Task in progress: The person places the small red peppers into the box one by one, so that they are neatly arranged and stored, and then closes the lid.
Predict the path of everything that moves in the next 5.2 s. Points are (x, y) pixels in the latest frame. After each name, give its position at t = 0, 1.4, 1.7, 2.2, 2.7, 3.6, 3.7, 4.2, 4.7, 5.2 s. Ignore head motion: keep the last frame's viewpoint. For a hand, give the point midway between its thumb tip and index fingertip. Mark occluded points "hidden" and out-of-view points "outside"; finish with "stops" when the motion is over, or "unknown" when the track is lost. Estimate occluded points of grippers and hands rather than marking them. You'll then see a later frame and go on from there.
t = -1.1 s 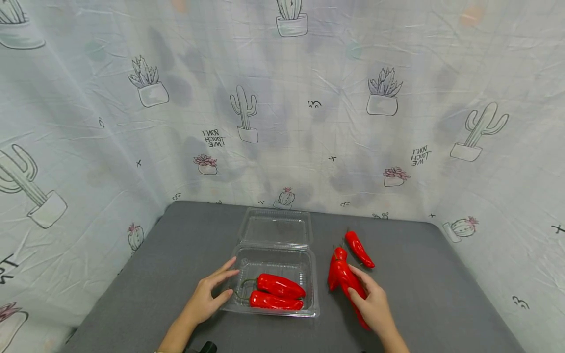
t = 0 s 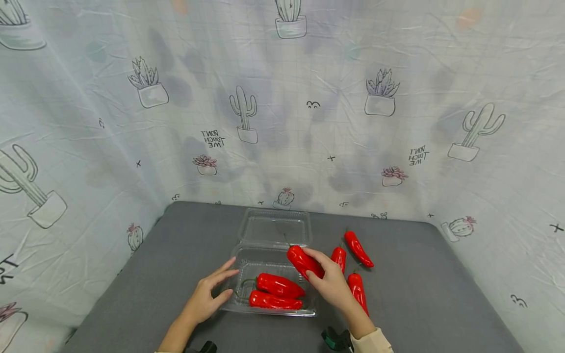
red pepper: (305, 264) (283, 263) (283, 264) (282, 266) (280, 264) (280, 267) (280, 268) (279, 266) (283, 267) (283, 267)
right hand: (301, 263) (276, 263) (275, 265) (274, 266) (273, 265) (274, 269) (273, 269) (272, 266) (275, 261) (294, 255)

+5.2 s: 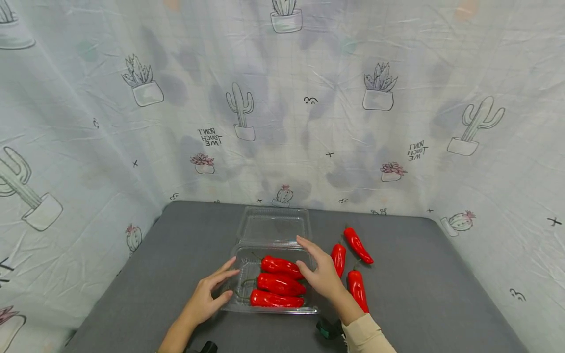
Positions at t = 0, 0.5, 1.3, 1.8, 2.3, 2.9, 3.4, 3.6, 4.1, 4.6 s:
right hand: (293, 253) (338, 276) (353, 287) (352, 293) (355, 292) (360, 293) (361, 292) (361, 291) (361, 289) (358, 286)

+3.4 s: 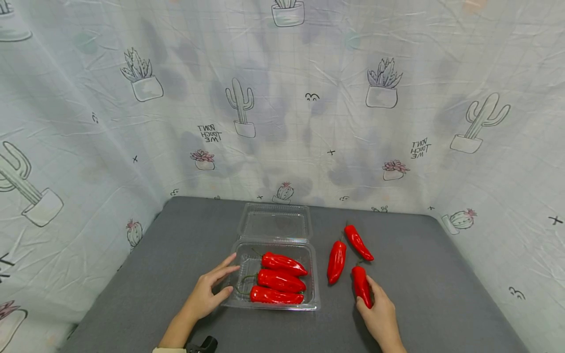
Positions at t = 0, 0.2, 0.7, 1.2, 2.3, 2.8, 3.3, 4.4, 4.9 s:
red pepper: (362, 289) (362, 288) (361, 286) (358, 282) (353, 264) (345, 260) (335, 258) (320, 256) (314, 256)
right hand: (361, 290) (361, 289) (361, 287) (358, 284) (352, 265) (343, 263) (333, 261) (318, 258) (311, 260)

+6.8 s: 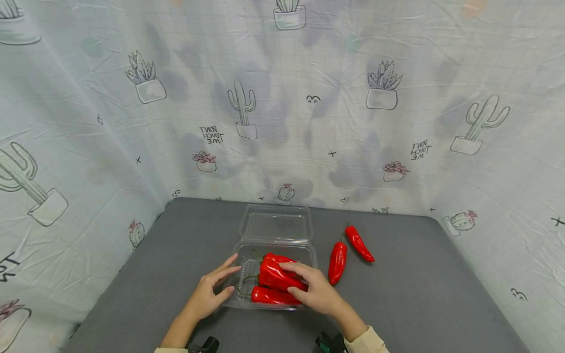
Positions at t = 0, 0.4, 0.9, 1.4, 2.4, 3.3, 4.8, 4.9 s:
red pepper: (282, 276) (279, 282) (277, 289) (276, 292) (277, 292) (277, 288) stops
right hand: (278, 280) (275, 286) (272, 293) (273, 295) (274, 293) (272, 291) (305, 260) (310, 258)

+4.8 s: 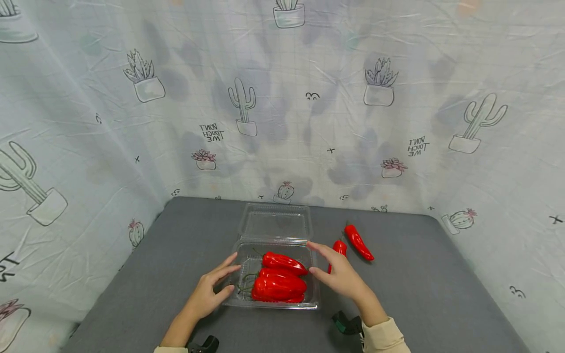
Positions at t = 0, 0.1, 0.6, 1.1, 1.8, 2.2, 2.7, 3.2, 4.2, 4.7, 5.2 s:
red pepper: (358, 242) (358, 242) (358, 242) (358, 242) (355, 241) (356, 240) (357, 242) (358, 242) (351, 237) (341, 237) (330, 241)
right hand: (305, 259) (310, 257) (329, 245) (349, 237) (354, 236) (354, 239) (354, 241) (356, 241) (347, 236) (338, 237) (327, 239)

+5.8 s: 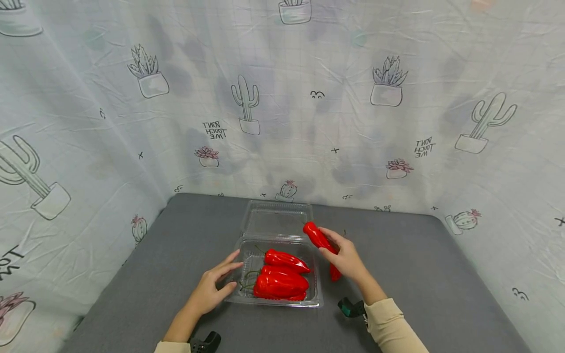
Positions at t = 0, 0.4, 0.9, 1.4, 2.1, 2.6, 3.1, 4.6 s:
red pepper: (320, 239) (310, 242) (297, 250) (290, 256) (283, 263) (282, 267) stops
right hand: (316, 241) (307, 244) (294, 252) (284, 260) (276, 267) (277, 271) (276, 272) (297, 257)

